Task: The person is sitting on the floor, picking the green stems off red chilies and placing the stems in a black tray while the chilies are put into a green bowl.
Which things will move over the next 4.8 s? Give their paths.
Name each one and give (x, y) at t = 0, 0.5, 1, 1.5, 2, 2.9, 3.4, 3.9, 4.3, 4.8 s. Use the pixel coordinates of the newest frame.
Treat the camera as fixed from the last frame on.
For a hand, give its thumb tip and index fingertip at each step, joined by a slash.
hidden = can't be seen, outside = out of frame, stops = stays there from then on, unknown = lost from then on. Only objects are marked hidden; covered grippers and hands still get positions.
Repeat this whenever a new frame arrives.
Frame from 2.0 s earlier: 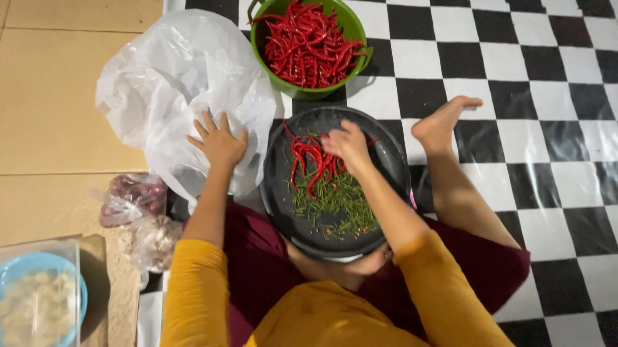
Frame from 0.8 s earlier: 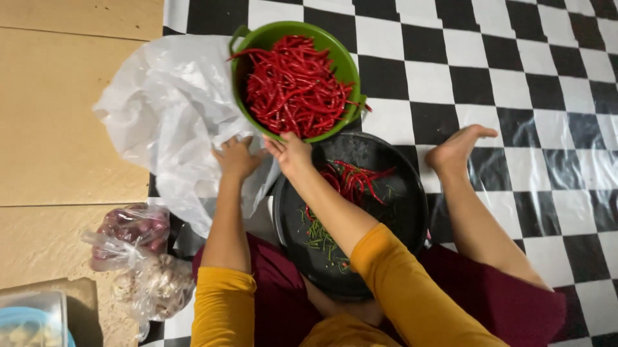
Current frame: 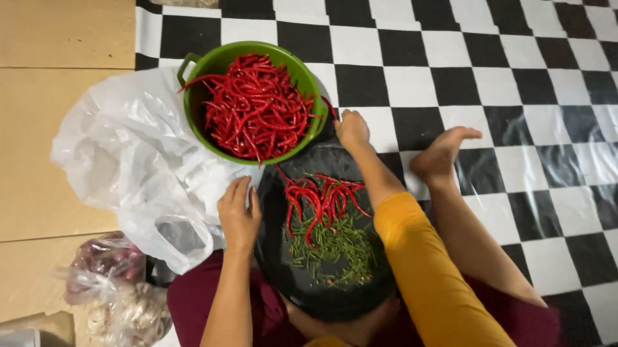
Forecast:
round black tray: (328, 231) (332, 231) (340, 224) (340, 242) (335, 236) (340, 236) (346, 223) (334, 235) stops
red chili: (329, 107) (316, 61) hidden hidden hidden hidden hidden hidden hidden hidden
left hand: (252, 189)/(250, 178) (257, 191)/(257, 184) (266, 216)/(264, 205) (275, 237)/(276, 224) (275, 237)/(275, 221) (286, 244)/(285, 225) (289, 234)/(288, 217) (334, 214)/(327, 188) (344, 267)/(338, 241) (313, 315)/(316, 301)
right hand: (336, 123)/(342, 120) (324, 97)/(327, 98) (444, 286)/(457, 278) outside (488, 279)/(500, 287) (426, 149)/(425, 145) (425, 154)/(426, 150) (418, 198)/(418, 195) (396, 244)/(394, 243) (365, 222)/(364, 217)

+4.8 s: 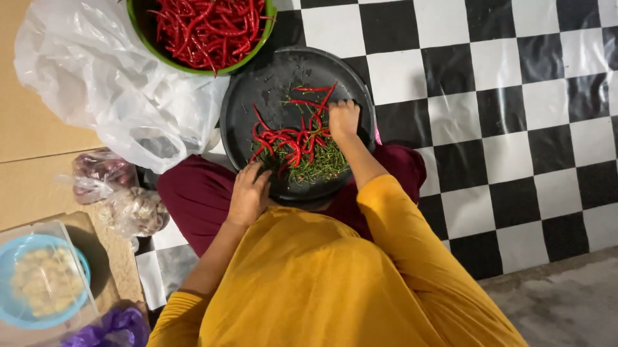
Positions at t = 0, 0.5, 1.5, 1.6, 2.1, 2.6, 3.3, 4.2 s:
red chili: hidden (289, 137) (284, 145) (261, 129) outside hidden hidden hidden
red chili: (312, 90) (312, 90) (312, 90) (312, 90) (312, 90) (314, 81) (314, 130) (202, 7)
left hand: (270, 184)/(271, 171) (287, 135)/(288, 124) (283, 151)/(279, 146) (265, 138)/(266, 138) (210, 20)/(201, 12) (314, 89)/(314, 87) (303, 137)/(307, 141) (230, 36)/(214, 7)
right hand: (332, 111)/(332, 106) (312, 162)/(310, 159) (317, 134)/(317, 138) (316, 139)/(316, 138) (373, 163)/(366, 149) (379, 146)/(382, 141) (330, 121)/(328, 122) (332, 157)/(332, 151)

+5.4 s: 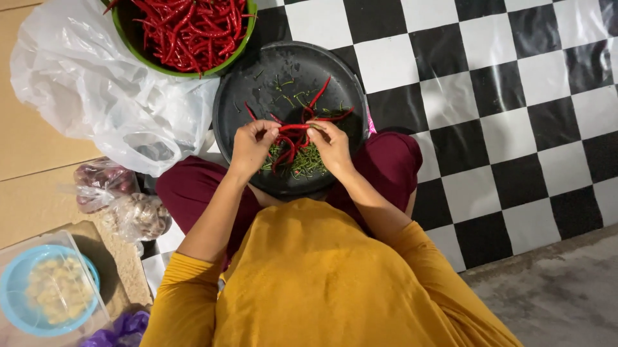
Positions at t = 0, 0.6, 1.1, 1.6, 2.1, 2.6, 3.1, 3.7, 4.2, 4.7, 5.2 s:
bunch of red chilies: (293, 127) (297, 133) (259, 129) (258, 140) (270, 134) (277, 128) (249, 136) (251, 145) (276, 129) (270, 126) (233, 141)
left hand: (275, 134)/(278, 129) (291, 139)/(290, 131) (270, 140)/(267, 139) (267, 137)/(276, 142) (285, 130)/(290, 137) (288, 123)/(289, 120) (254, 132)/(256, 131) (258, 134)/(265, 141) (286, 123)/(289, 129) (276, 123)/(281, 123) (241, 133)/(242, 138)
right hand: (308, 132)/(309, 124) (311, 131)/(311, 127) (312, 119)/(314, 110) (304, 120)/(306, 112) (316, 112)/(321, 105) (306, 140)/(307, 133) (311, 149)/(312, 136) (311, 112)/(313, 108) (307, 145)/(308, 138) (314, 140)/(317, 135) (313, 121)/(316, 109)

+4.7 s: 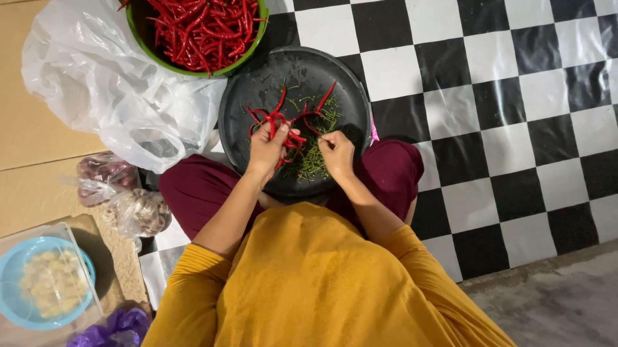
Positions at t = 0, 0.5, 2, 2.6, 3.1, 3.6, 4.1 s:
bunch of red chilies: (277, 127) (240, 141) (260, 120) outside hidden hidden hidden
red chili: (326, 96) (326, 96) (326, 96) (326, 96) (326, 96) (325, 114) (302, 145)
left hand: (284, 125)/(288, 125) (248, 134)/(248, 139) (268, 120)/(269, 119) (173, 18)/outside (229, 84)/(224, 61) (297, 148)/(297, 138) (302, 151)/(301, 145)
right hand: (319, 143)/(322, 138) (318, 124)/(321, 113) (316, 138)/(316, 140) (331, 164)/(330, 162) (335, 112)/(330, 104) (326, 129)/(334, 124) (307, 142)/(309, 139)

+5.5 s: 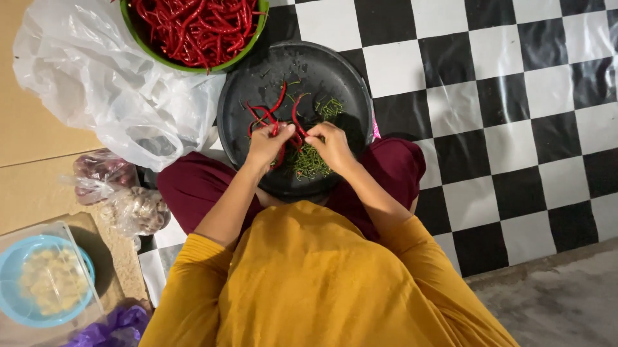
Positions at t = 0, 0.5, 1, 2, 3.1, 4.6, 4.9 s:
red chili: (270, 123) (269, 122) outside hidden hidden hidden hidden
curved red chili: (295, 116) (278, 102) outside hidden hidden hidden hidden
bunch of red chilies: hidden hidden hidden (269, 126) (274, 114) (284, 80) (291, 94)
left hand: (294, 129)/(287, 128) (290, 122)/(285, 120) outside (269, 131)/(267, 116) (266, 123)/(266, 118) (292, 97)/(287, 92) (300, 109)/(295, 97)
right hand: (306, 141)/(309, 135) (316, 130)/(316, 127) (337, 157)/(337, 152) (306, 130)/(312, 123) (320, 139)/(319, 137) (329, 141)/(326, 136) (319, 122)/(314, 121)

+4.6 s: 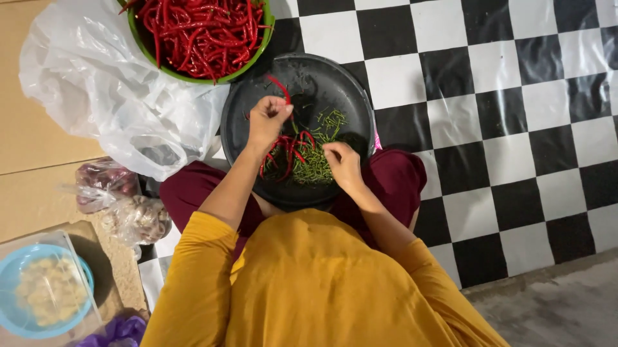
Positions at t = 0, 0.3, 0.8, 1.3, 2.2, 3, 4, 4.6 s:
bunch of red chilies: (282, 93) (288, 107) (278, 119) (255, 134) (273, 130) (279, 130) (278, 136) (275, 138)
left hand: (290, 109)/(285, 104) (298, 122)/(293, 109) (289, 126)/(286, 122) (256, 125)/(261, 138) (282, 140)/(283, 133) (286, 134)/(290, 133) (292, 136)/(291, 134) (290, 140)/(290, 138)
right hand: (326, 153)/(323, 147) (316, 135)/(311, 133) (314, 143)/(314, 137) (310, 144)/(315, 144) (312, 152)/(314, 145) (303, 147)/(304, 142) (310, 146)/(307, 145) (313, 141)/(313, 144)

